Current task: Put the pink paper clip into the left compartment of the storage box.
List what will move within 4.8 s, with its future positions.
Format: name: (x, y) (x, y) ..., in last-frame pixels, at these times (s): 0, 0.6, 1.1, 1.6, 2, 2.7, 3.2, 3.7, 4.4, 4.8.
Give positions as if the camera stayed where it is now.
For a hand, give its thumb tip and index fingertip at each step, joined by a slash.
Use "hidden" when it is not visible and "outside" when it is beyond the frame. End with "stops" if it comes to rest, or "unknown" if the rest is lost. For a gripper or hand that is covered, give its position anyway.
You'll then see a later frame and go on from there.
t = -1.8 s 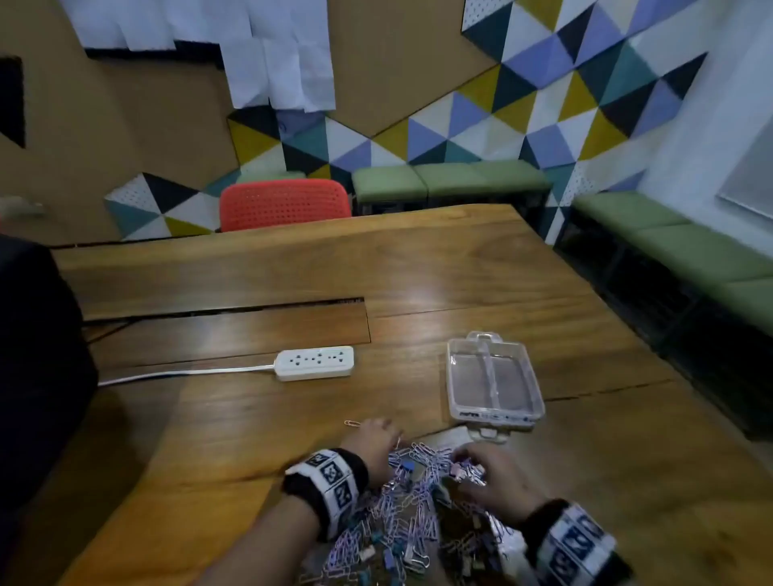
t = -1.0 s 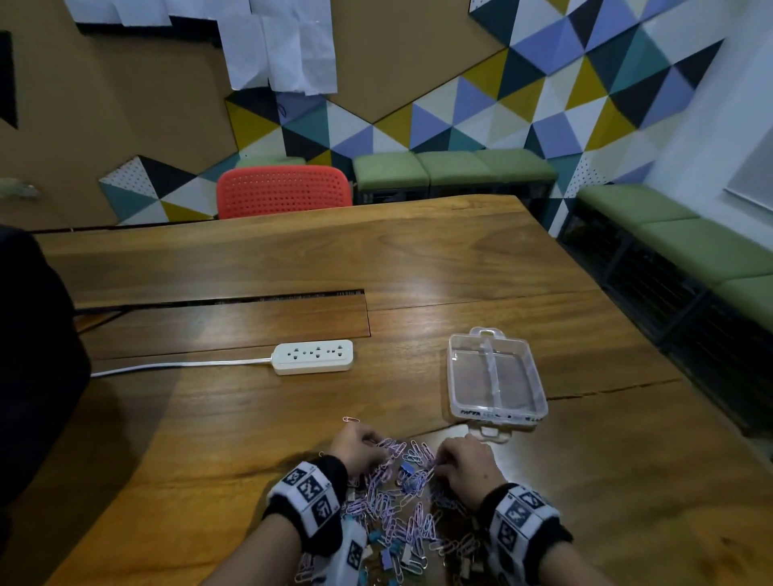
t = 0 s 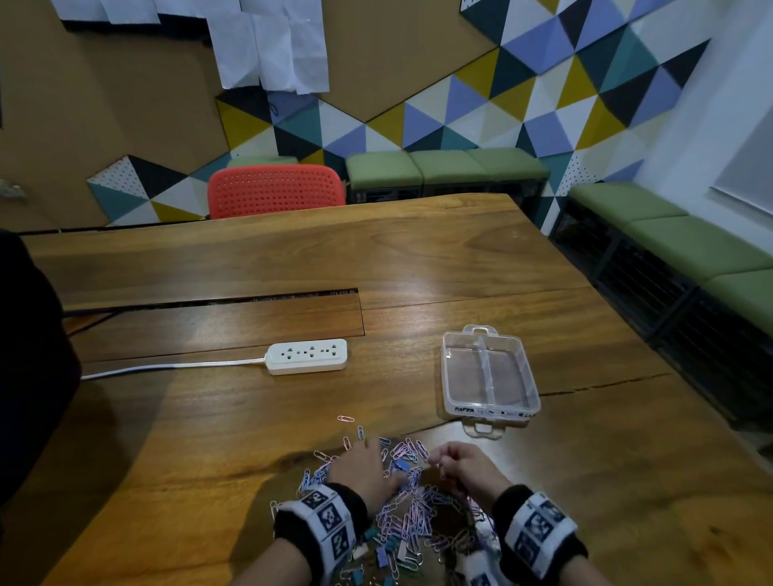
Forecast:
bunch of pink paper clips: hidden hidden (383, 481) (384, 488) (393, 472) (417, 443) hidden hidden hidden hidden
left hand: (406, 463)/(376, 441) (391, 474)/(385, 489) (398, 449)/(401, 468) (390, 468)/(407, 464) (403, 445)/(409, 440) (419, 421)/(440, 426) (424, 430)/(446, 431) (427, 526)/(400, 470) (382, 482)/(392, 482) (374, 459)/(374, 475)
right hand: (443, 463)/(431, 463) (410, 503)/(425, 500) (425, 493)/(442, 490) (424, 494)/(432, 499) (429, 484)/(439, 487) (461, 478)/(462, 491) (449, 482)/(461, 493) (446, 464)/(454, 479) (430, 471)/(431, 490) (395, 492)/(395, 493)

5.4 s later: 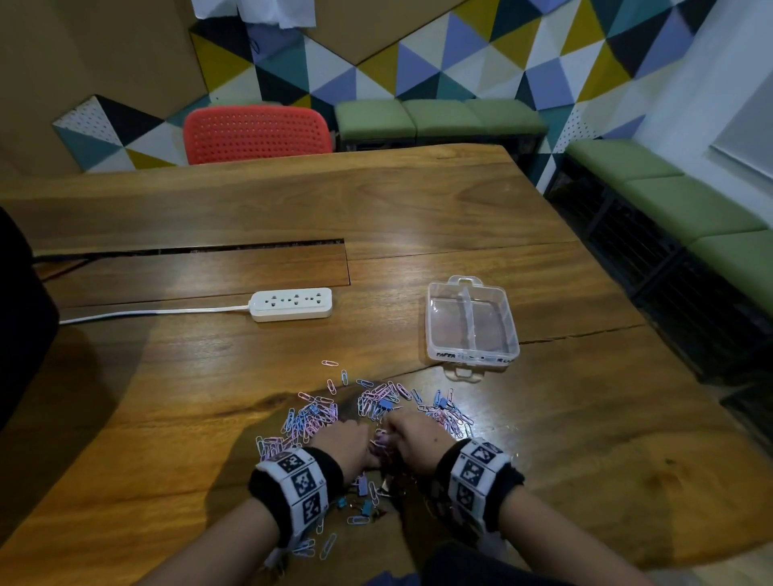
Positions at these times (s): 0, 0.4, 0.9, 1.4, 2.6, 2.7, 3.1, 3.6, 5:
small handful of pink paper clips: hidden hidden hidden hidden hidden hidden hidden (373, 381) (338, 383)
left hand: (379, 455)/(362, 433) (381, 388)/(376, 399) (439, 283)/(454, 308) (422, 310)/(434, 311) (404, 401)/(406, 384) (399, 399)/(403, 395) (397, 403)/(399, 402) (375, 376)/(384, 375) (338, 390)/(330, 391)
right hand: (381, 431)/(386, 435) (444, 338)/(449, 349) (461, 315)/(460, 319) (459, 317)/(448, 321) (431, 404)/(421, 397) (432, 403)/(423, 395) (438, 393)/(433, 390) (403, 410)/(410, 399) (405, 365)/(402, 372)

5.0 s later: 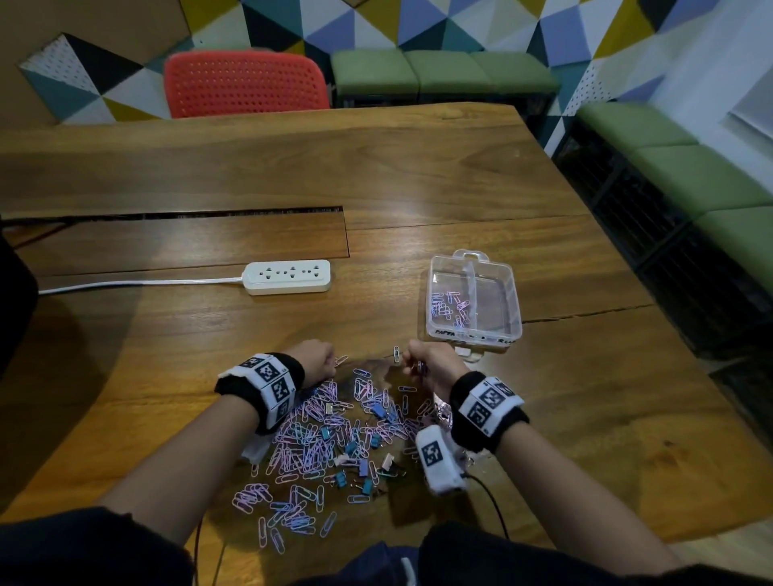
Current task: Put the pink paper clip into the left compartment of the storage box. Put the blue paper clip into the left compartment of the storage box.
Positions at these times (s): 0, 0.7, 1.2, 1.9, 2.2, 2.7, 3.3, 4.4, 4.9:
small handful of pink paper clips: (338, 361) hidden hidden (370, 376) (368, 387) hidden hidden (452, 307) (452, 307)
left hand: (338, 367)/(330, 369) (350, 352)/(338, 357) (367, 355)/(366, 365) (384, 387)/(378, 402) (374, 375)/(381, 375) (410, 400)/(372, 403) (390, 379)/(398, 396) (448, 249)/(448, 280) (427, 408)/(436, 386)
right hand: (408, 344)/(405, 352) (401, 370)/(402, 371) (398, 409)/(405, 383) (417, 399)/(419, 394) (424, 391)/(421, 400) (404, 424)/(413, 409) (412, 410)/(419, 418) (493, 331)/(485, 332) (453, 407)/(451, 380)

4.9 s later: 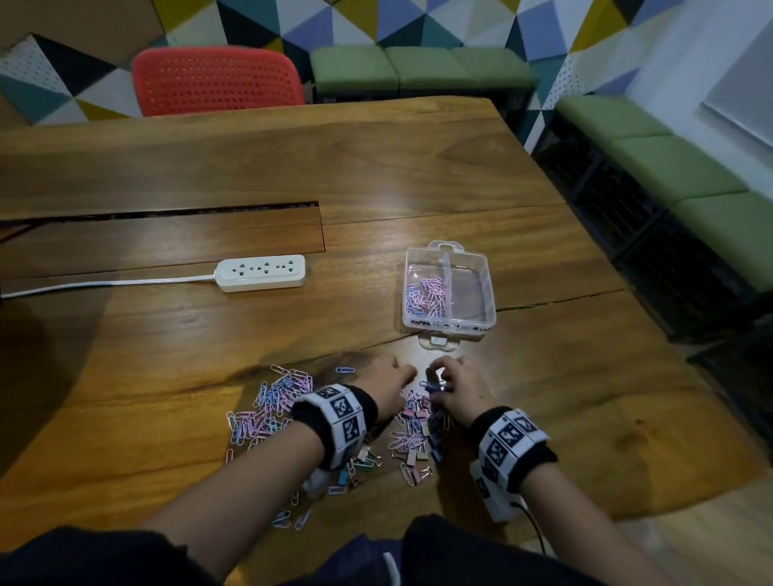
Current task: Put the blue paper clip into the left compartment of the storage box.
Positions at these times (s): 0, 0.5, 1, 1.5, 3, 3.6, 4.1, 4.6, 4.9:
left hand: (403, 397)/(413, 375) (407, 419)/(418, 393) (394, 370)/(400, 361) (425, 419)/(423, 404) (418, 420)/(419, 409) (402, 436)/(413, 400) (398, 410)/(399, 405) (401, 378)/(405, 388) (408, 387)/(405, 388)
right hand: (430, 395)/(428, 369) (430, 391)/(430, 382) (410, 409)/(412, 391) (438, 403)/(435, 393) (433, 428)/(436, 411) (426, 422)/(430, 409) (441, 417)/(435, 402) (437, 411)/(435, 407) (467, 407)/(459, 395)

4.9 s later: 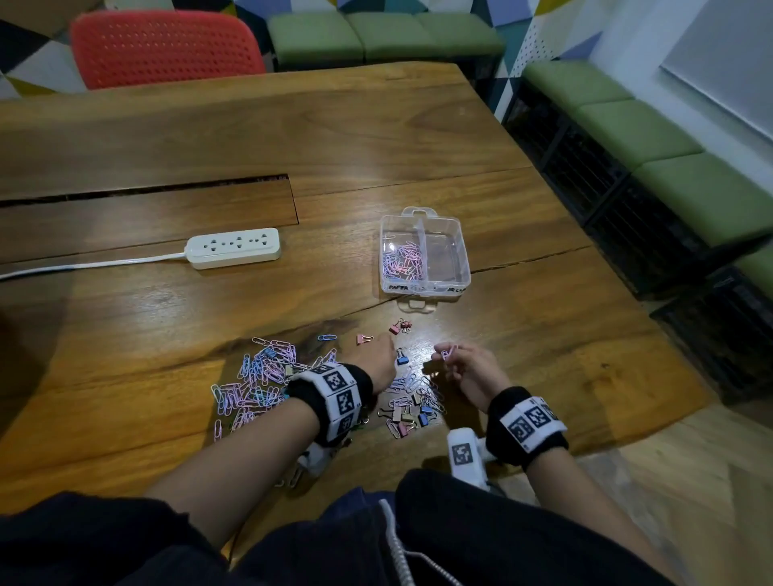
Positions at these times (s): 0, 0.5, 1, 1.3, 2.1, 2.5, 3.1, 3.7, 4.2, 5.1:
left hand: (389, 349)/(387, 350) (403, 367)/(399, 358) (383, 342)/(391, 344) (407, 356)/(399, 359) (399, 352)/(400, 359) (445, 386)/(433, 371) (456, 371)/(445, 364) (401, 329)/(393, 344) (401, 372)/(389, 351) (434, 381)/(428, 377)
right hand: (446, 362)/(437, 351) (426, 398)/(432, 382) (426, 383)/(429, 383) (437, 379)/(432, 374) (455, 360)/(452, 370) (443, 364)/(440, 361) (449, 352)/(441, 360) (454, 373)/(461, 381) (441, 388)/(442, 390) (449, 393)/(454, 394)

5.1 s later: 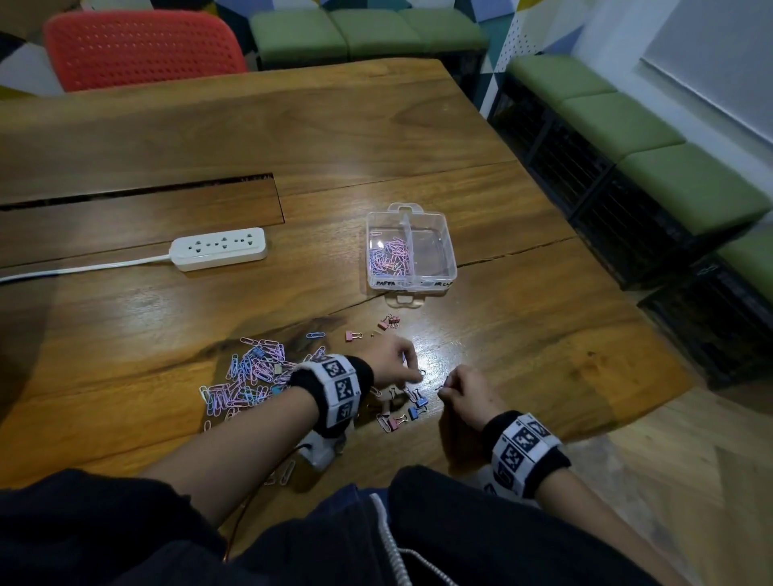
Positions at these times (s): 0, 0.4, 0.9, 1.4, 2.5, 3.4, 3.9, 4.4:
left hand: (423, 374)/(417, 370) (415, 377)/(406, 385) (369, 346)/(367, 348) (403, 383)/(391, 377) (360, 335)/(351, 351) (361, 386)/(339, 381) (354, 389)/(337, 381) (316, 349)/(306, 349)
right hand: (438, 386)/(443, 387) (447, 356)/(438, 352) (414, 373)/(416, 372) (411, 429)/(395, 434) (380, 419)/(387, 414) (382, 429)/(373, 412) (390, 374)/(375, 374) (374, 359)/(356, 360)

